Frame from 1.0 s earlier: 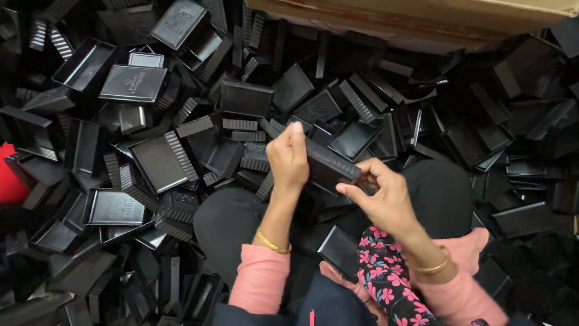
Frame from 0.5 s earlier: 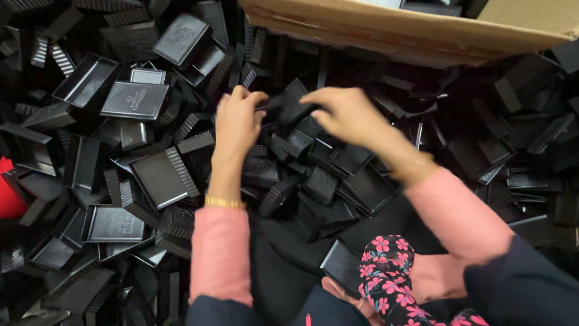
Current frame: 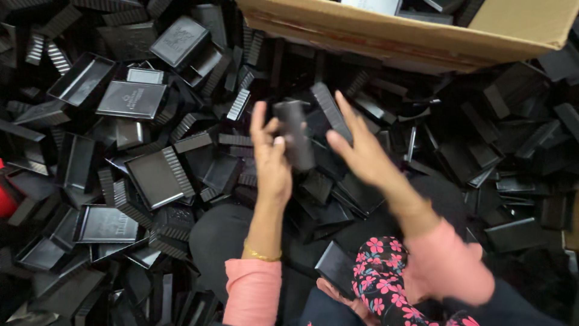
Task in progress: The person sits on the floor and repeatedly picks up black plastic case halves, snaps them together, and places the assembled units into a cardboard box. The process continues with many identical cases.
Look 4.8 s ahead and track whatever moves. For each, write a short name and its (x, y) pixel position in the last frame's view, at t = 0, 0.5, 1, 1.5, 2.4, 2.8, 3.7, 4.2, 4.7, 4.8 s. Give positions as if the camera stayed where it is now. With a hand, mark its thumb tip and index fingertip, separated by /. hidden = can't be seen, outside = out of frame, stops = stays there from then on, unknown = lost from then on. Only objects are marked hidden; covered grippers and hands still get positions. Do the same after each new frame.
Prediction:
black plastic case half: (294, 134) (305, 165) (315, 182) (384, 49) hidden hidden hidden hidden hidden hidden
ribbed black plastic case half: (331, 110) (321, 150) (319, 172) (395, 42) hidden hidden hidden hidden hidden hidden
ribbed black plastic case half: hidden hidden hidden hidden (341, 163) (341, 151) (334, 169) (321, 178) hidden hidden
black plastic case half: hidden hidden hidden hidden (370, 173) (352, 177) (341, 173) (325, 189) hidden hidden
left hand: (279, 135)/(265, 110) (283, 136)/(303, 120) (287, 136)/(304, 149) (302, 121)/(303, 116) (325, 144)/(325, 124) (333, 147)/(333, 127) (323, 154)/(341, 133) (276, 137)/(300, 150) (331, 163)/(332, 147) (325, 159)/(328, 148)
right hand: (322, 147)/(337, 101) (315, 178)/(332, 136) (331, 197)/(324, 174) (389, 95)/(393, 92) (383, 153)/(383, 138) (343, 188)/(362, 149) (337, 184)/(348, 155) (332, 201)/(342, 183) (359, 155)/(372, 119) (356, 170)/(367, 141)

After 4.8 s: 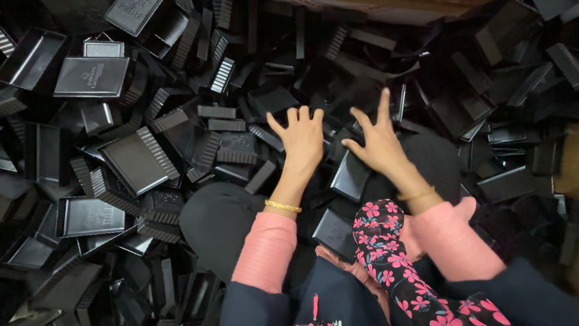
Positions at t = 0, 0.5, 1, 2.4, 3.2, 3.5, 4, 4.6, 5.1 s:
black plastic case half: hidden (279, 132) (300, 136) (323, 157) (318, 132) hidden hidden hidden hidden
black plastic case half: hidden (375, 133) (367, 159) (334, 161) (323, 131) hidden hidden hidden hidden
ribbed black plastic case half: hidden hidden hidden hidden hidden (303, 120) (291, 129) (307, 146) (316, 149)
black plastic case half: hidden hidden hidden hidden hidden hidden hidden (332, 127) (325, 151)
left hand: (313, 128)/(315, 116) (273, 123)/(263, 96) (267, 111)/(287, 99) (314, 124)/(337, 122) (281, 112)/(296, 118) (311, 138)/(305, 117) (259, 110)/(270, 90) (290, 113)/(312, 103) (298, 113)/(316, 113)
right hand: (345, 137)/(354, 105) (374, 143)/(388, 127) (373, 137)/(370, 114) (333, 159)/(349, 117) (354, 127)/(356, 114) (351, 95)/(344, 91) (333, 114)/(329, 104) (330, 156)/(341, 121) (330, 167)/(322, 142)

